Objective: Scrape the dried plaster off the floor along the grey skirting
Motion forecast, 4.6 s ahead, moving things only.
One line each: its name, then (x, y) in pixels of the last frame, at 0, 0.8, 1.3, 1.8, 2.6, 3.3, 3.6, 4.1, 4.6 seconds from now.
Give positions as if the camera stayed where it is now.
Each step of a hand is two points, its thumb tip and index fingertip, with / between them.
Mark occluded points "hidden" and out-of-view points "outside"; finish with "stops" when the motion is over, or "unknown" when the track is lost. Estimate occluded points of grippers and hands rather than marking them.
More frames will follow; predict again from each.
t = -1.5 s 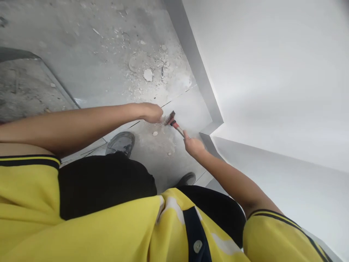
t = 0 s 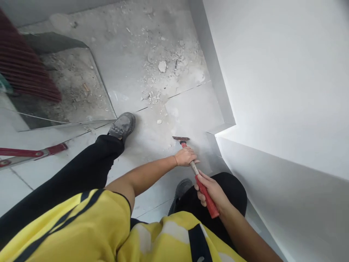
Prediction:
red-handled floor scraper: (196, 173) (194, 165) (193, 144) (215, 169) (203, 184) (201, 166) (188, 135) (183, 163) (198, 185)
left hand: (199, 160)/(192, 157) (195, 150)/(192, 149) (194, 134)/(192, 133) (208, 160)/(207, 158) (202, 169)/(199, 168) (195, 156)/(194, 155) (186, 128)/(185, 127) (181, 151)/(178, 150) (196, 172)/(193, 169)
right hand: (198, 171)/(197, 166) (196, 162)/(193, 164) (195, 148)/(193, 148) (222, 181)/(216, 170) (209, 186)/(207, 179) (201, 170)/(199, 167) (189, 142)/(189, 141) (180, 166)/(180, 167) (200, 189)/(199, 185)

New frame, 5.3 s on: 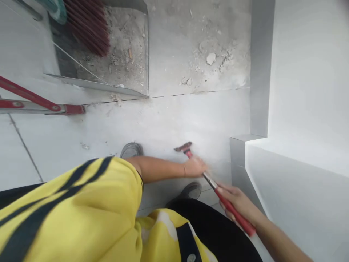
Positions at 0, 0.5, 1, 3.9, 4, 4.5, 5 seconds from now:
red-handled floor scraper: (213, 183) (218, 182) (198, 142) (137, 161) (137, 150) (131, 156) (157, 176)
left hand: (206, 171)/(202, 168) (211, 170)/(208, 165) (192, 137)/(192, 134) (140, 151)/(138, 150) (135, 140)/(133, 141) (131, 150)/(127, 148) (155, 165)/(156, 166)
right hand: (218, 185)/(212, 181) (224, 188)/(219, 181) (203, 150)/(199, 148) unknown

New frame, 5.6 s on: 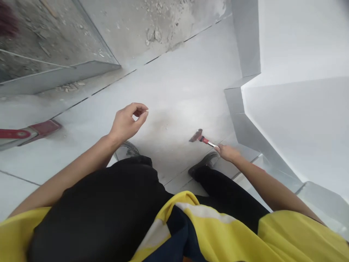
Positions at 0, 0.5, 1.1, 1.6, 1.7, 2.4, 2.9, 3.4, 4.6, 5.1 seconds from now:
red-handled floor scraper: (224, 151) (223, 150) (212, 150) (198, 147) (189, 151) (187, 140) (186, 133) (203, 77) (163, 56) (198, 26)
left hand: (147, 113)/(148, 110) (125, 109)/(123, 106) (110, 104)/(107, 103) (82, 106)/(80, 105) (78, 106)/(77, 106) (39, 104)/(42, 102) (95, 104)/(97, 102) (109, 107)/(111, 107) (150, 50)/(165, 79) (215, 5)/(218, 23)
right hand: (213, 147)/(219, 149) (211, 146)/(218, 147) (201, 145)/(209, 146) (185, 145)/(194, 146) (178, 149)/(186, 149) unknown

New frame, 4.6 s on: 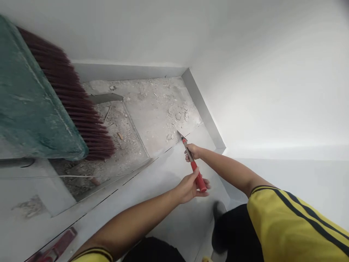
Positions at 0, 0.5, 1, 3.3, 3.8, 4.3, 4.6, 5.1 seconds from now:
red-handled floor scraper: (191, 159) (202, 142) (201, 137) (195, 120) (194, 126) (194, 131) (187, 112) (190, 130)
left hand: (198, 166)/(204, 177) (214, 144)/(217, 150) (211, 141)/(216, 148) (202, 124)/(208, 130) (203, 126)/(210, 131) (202, 131)/(209, 137) (191, 115)/(198, 121) (203, 131)/(213, 135)
right hand: (184, 143)/(185, 148) (192, 139)/(191, 136) (189, 134)/(190, 131) (184, 115)/(185, 113) (180, 120)/(182, 118) (179, 123)/(180, 121) (177, 106)/(177, 104) (174, 132)/(176, 130)

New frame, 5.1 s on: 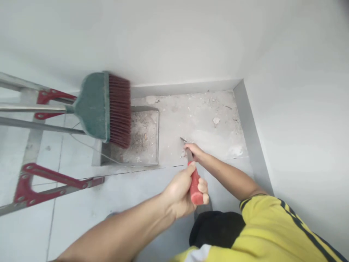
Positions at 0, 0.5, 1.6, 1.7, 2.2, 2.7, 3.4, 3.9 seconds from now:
red-handled floor scraper: (190, 159) (192, 141) (153, 208) (157, 197) (165, 199) (167, 141) (164, 178) (144, 220)
left hand: (191, 170)/(197, 185) (189, 150)/(193, 163) (144, 213)/(143, 242) (147, 206)/(147, 232) (159, 211)/(166, 234) (166, 151)/(171, 161) (155, 183)/(155, 205) (137, 230)/outside
right hand: (183, 151)/(186, 151) (190, 128)/(192, 128) (159, 171)/(161, 174) (160, 166)/(162, 169) (164, 167)/(165, 170) (163, 126)/(164, 126) (170, 153)/(171, 156) (159, 183)/(160, 188)

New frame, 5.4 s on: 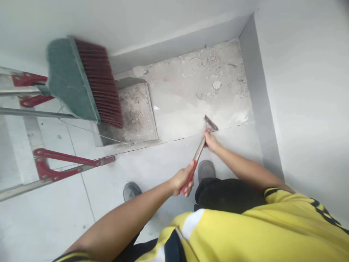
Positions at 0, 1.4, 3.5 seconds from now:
red-handled floor scraper: (197, 155) (202, 146) (234, 132)
left hand: (192, 161)/(193, 180) (202, 149)/(194, 165) (242, 140)/(235, 145)

